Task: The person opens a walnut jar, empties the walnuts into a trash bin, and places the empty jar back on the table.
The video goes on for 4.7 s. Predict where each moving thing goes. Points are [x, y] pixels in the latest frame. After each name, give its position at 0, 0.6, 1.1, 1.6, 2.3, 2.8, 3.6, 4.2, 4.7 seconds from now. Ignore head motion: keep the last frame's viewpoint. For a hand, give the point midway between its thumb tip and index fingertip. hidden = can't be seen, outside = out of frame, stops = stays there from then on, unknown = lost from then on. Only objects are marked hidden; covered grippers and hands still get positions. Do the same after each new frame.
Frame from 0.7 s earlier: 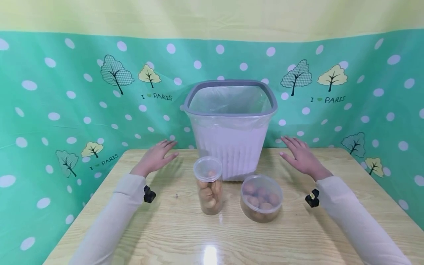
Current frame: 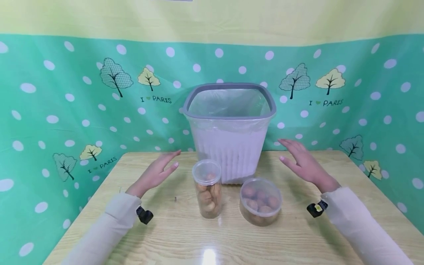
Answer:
tall clear walnut jar: [209, 194] [209, 194] [209, 194] [209, 194] [209, 194] [209, 194] [210, 189] [213, 185] [218, 184]
clear round jar lid: [207, 172] [207, 172] [207, 172] [207, 172] [207, 172] [207, 172] [215, 167] [229, 164] [240, 164]
left hand: [176, 158] [178, 166] [186, 177] [194, 187] [201, 191] [207, 194] [210, 191] [211, 189] [217, 187]
right hand: [278, 150] [261, 161] [242, 166] [225, 165] [203, 169] [200, 170] [209, 164] [225, 161] [236, 160]

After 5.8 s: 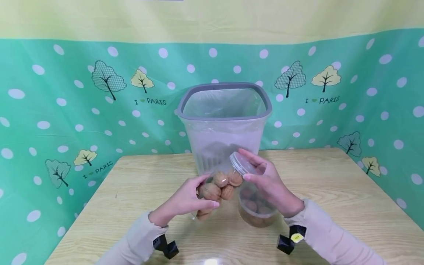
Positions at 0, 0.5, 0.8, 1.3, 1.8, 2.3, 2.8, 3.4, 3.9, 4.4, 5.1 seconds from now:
clear round jar lid: [243, 166] [246, 167] [242, 164] [245, 168] [244, 169] [245, 172] [247, 176] [246, 176] stops
right hand: [238, 163] [241, 165] [243, 161] [244, 166] [243, 167] [244, 170] [246, 174] [246, 171] [244, 176] [243, 180] [243, 173]

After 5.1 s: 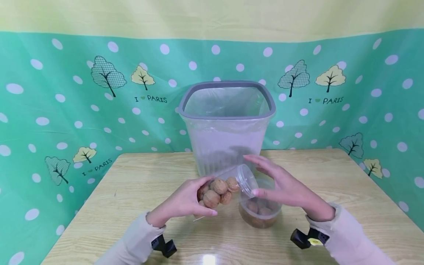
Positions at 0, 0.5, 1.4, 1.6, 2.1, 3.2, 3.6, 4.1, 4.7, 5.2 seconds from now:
right hand: [245, 175] [248, 177] [245, 181] [245, 182] [246, 186] [246, 184] [246, 184] [248, 188] [247, 186] [248, 184]

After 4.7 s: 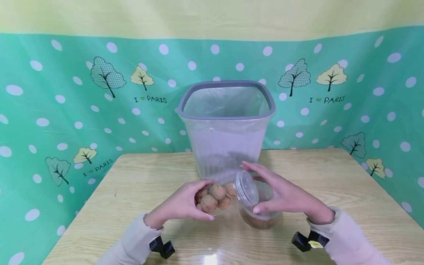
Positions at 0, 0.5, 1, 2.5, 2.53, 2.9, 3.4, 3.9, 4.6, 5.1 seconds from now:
tall clear walnut jar: [218, 194] [218, 193] [218, 192] [217, 193] [217, 193] [217, 191] [218, 191] [216, 191] [215, 191] [212, 187]
left hand: [214, 202] [214, 200] [214, 199] [214, 200] [213, 199] [213, 198] [213, 198] [212, 198] [211, 198] [206, 195]

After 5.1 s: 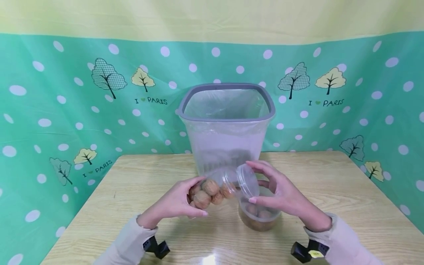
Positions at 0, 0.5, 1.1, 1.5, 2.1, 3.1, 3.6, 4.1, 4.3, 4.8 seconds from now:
tall clear walnut jar: [211, 188] [205, 183] [199, 175] [198, 172] [194, 169] [190, 165] [187, 161] [181, 151] [179, 147] [176, 142]
clear round jar lid: [248, 183] [251, 183] [242, 191] [232, 205] [223, 222] [221, 234] [219, 237] stops
left hand: [206, 196] [198, 191] [191, 184] [190, 180] [186, 177] [181, 174] [179, 171] [173, 162] [171, 158] [168, 151]
right hand: [247, 181] [249, 181] [241, 191] [229, 206] [219, 223] [217, 234] [213, 239] [213, 227] [220, 208] [258, 157]

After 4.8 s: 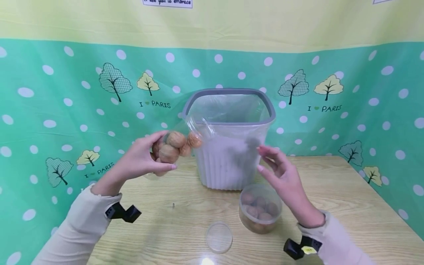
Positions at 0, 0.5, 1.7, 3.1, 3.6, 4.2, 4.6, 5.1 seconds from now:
tall clear walnut jar: [180, 144] [178, 134] [165, 114] [174, 97] [179, 93] [181, 91] stops
left hand: [172, 152] [170, 143] [158, 122] [165, 106] [169, 97] [171, 92] stops
right hand: [258, 158] [273, 123] [260, 107] [265, 106] stops

